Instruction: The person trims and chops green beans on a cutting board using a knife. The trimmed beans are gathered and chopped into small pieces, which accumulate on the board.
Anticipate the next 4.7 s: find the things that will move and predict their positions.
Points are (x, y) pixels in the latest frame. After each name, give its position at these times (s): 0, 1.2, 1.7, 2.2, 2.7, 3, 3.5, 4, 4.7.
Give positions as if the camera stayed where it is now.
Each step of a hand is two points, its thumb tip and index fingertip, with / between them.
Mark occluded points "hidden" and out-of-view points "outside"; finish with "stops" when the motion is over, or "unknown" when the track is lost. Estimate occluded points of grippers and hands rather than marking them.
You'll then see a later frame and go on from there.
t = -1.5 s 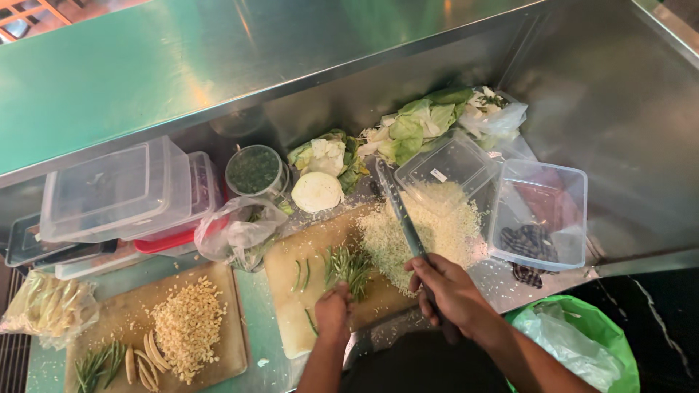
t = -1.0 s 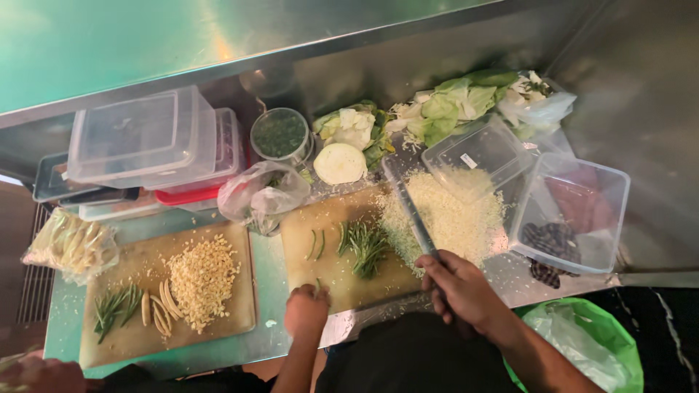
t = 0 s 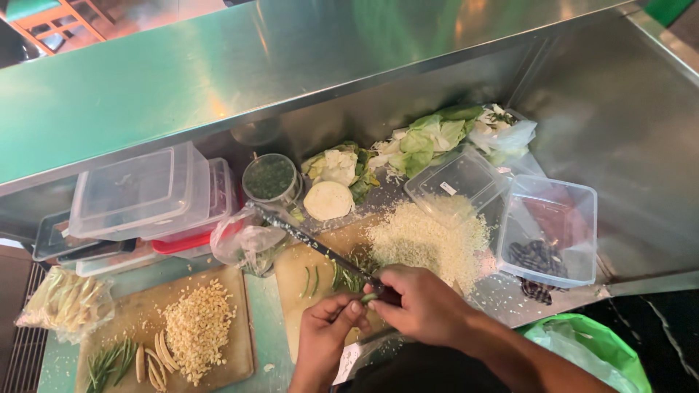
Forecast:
long knife with black handle: (325, 252) (326, 251) (326, 258) (332, 250) (328, 266) (362, 232) (359, 226) (360, 230) (341, 247)
green bean: (367, 298) (357, 293) (354, 285) (358, 279) (355, 277) (358, 274) (372, 299) (371, 297) (363, 297)
left hand: (357, 307)/(365, 305) (347, 299)/(353, 291) (345, 291)/(352, 286) (347, 296)/(353, 292) (343, 294)/(352, 287) (345, 293)/(351, 284) (364, 302)/(380, 306) (359, 307)/(367, 301) (357, 304)/(368, 300)
right hand: (377, 308)/(378, 294) (367, 322)/(368, 310) (366, 328)/(365, 306) (370, 320)/(369, 309) (368, 333)/(367, 315) (377, 308)/(378, 301) (386, 303)/(386, 292) (385, 304)/(388, 284) (377, 323)/(373, 315)

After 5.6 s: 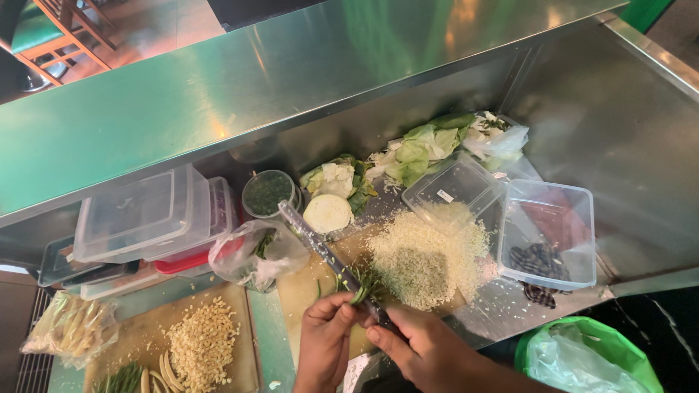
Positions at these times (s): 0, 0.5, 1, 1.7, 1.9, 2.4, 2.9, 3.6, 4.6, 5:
long knife with black handle: (334, 263) (326, 276) (330, 268) (332, 277) (330, 279) (341, 274) (409, 265) (378, 245) (344, 248) (308, 260)
green bean: (319, 288) (319, 288) (319, 288) (319, 288) (319, 288) (319, 288) (319, 288) (315, 282) (318, 302) (331, 301)
left hand: (349, 309)/(357, 298) (347, 307)/(351, 308) (346, 308)/(350, 308) (343, 304)/(350, 307) (351, 304)/(356, 308) (353, 294)/(361, 303) (354, 302)/(357, 307) (321, 298)/(318, 295) (334, 298)/(339, 291) (339, 304)/(345, 292)
right hand: (373, 334)/(365, 321) (366, 343)/(365, 325) (367, 335)/(365, 326) (369, 338)/(364, 329) (366, 336)/(376, 337) (360, 303)/(367, 316) (414, 279)/(412, 295) (389, 288)/(390, 277) (351, 305)/(354, 297) (352, 321)/(348, 302)

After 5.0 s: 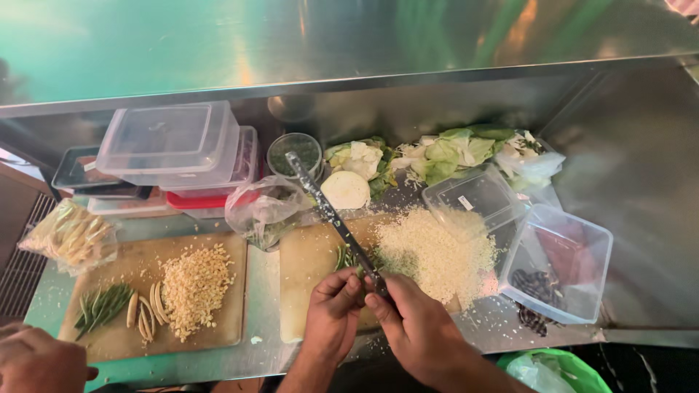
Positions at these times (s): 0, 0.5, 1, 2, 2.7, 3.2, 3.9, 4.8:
long knife with black handle: (341, 228) (340, 243) (347, 233) (340, 259) (350, 235) (369, 227) (349, 235) (349, 237)
green bean: (360, 273) (361, 269) (365, 261) (353, 260) (385, 293) (371, 280) (374, 282) (375, 269)
left hand: (354, 281)/(362, 271) (351, 277)/(358, 269) (351, 280)/(355, 284) (340, 271)/(343, 272) (367, 294)/(379, 294) (356, 287)/(364, 279) (363, 288)/(369, 283) (354, 282)/(362, 274)
right hand: (371, 299)/(370, 280) (374, 309)/(379, 299) (374, 304)/(380, 296) (376, 323)/(383, 317) (388, 307)/(389, 289) (390, 307)/(385, 302) (379, 317)/(380, 300) (377, 313)/(379, 304)

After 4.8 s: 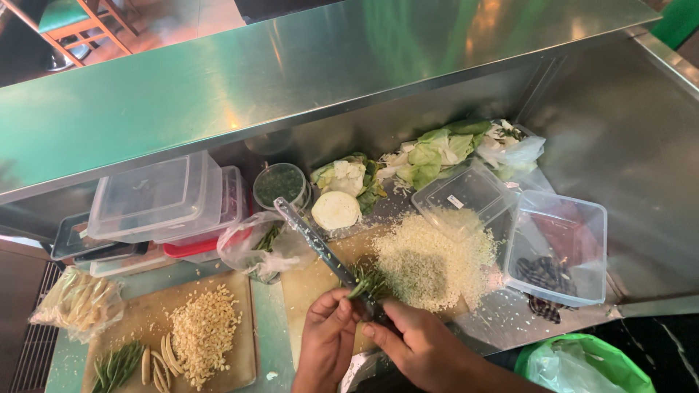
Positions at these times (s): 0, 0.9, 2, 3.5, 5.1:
long knife with black handle: (330, 260) (327, 265) (382, 240) (409, 254) hidden
pile of sliced green beans: (368, 278) (368, 278) (368, 278) (338, 293) (353, 316)
left hand: (346, 303)/(353, 293) (343, 297)/(353, 293) (334, 284)/(345, 285) (356, 324)/(337, 282) (251, 319)/(231, 309)
right hand: (369, 331)/(372, 322) (368, 333)/(367, 322) (394, 282)/(402, 295) (416, 290)/(421, 279) unknown

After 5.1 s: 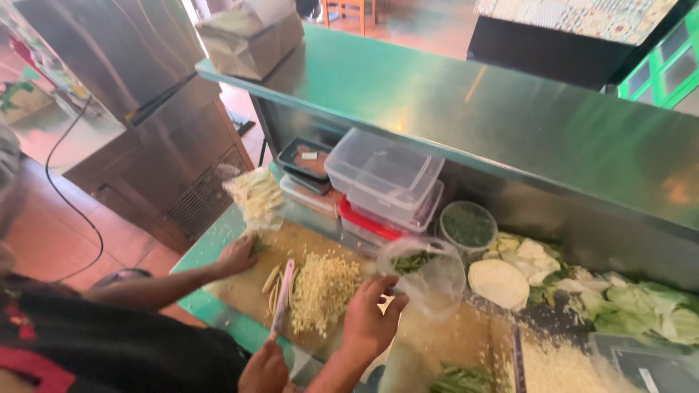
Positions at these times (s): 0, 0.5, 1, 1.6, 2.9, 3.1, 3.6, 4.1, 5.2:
long knife with black handle: hidden (522, 368) (511, 383) (533, 392) (539, 369) (540, 382) outside outside outside
pile of sliced green beans: (461, 381) (461, 381) (461, 381) (461, 381) (454, 356) (467, 354) (476, 375) (468, 372) (468, 372)
left hand: (403, 295)/(394, 275) (435, 320)/(426, 298) (421, 334)/(414, 315) (439, 334)/(434, 320) (460, 344)/(453, 309) (445, 389)/(455, 320) outside/(466, 353) (398, 354)/(394, 323) (430, 344)/(426, 339)

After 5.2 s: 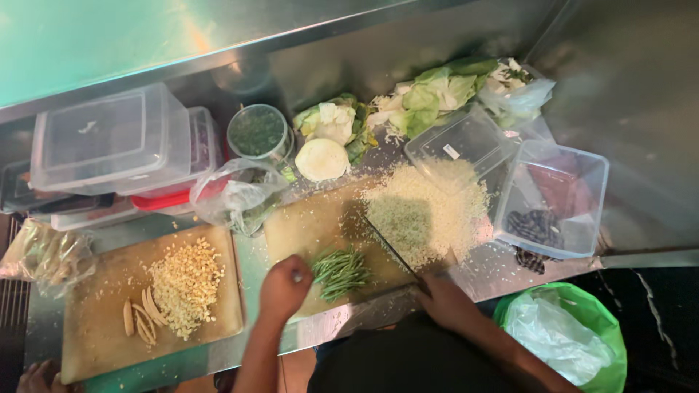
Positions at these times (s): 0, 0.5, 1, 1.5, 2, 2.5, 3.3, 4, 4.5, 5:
long knife with black handle: (398, 257) (398, 261) (393, 266) (392, 269) (402, 279) (404, 284) (424, 274) hidden hidden (446, 279)
pile of sliced green beans: (340, 273) (352, 267) (350, 260) (345, 268) (345, 268) (345, 268) (345, 268) (345, 268) (345, 268) (346, 257)
left hand: (307, 275)/(302, 274) (360, 297)/(333, 237) (364, 278)/(345, 243) (317, 252)/(313, 249) (329, 253)/(330, 250) (300, 266)/(307, 261) (324, 234)/(321, 219) (314, 223)/(312, 221) (319, 244)/(311, 234) (358, 287)/(333, 226)
right hand: (414, 292)/(417, 279) (412, 298)/(415, 282) (406, 301)/(412, 285) (407, 305)/(414, 293) (412, 302)/(419, 288) (407, 321)/(417, 313) (440, 321)/(448, 315) (500, 329)/(494, 329) (487, 319)/(482, 321) (447, 324)/(447, 327)

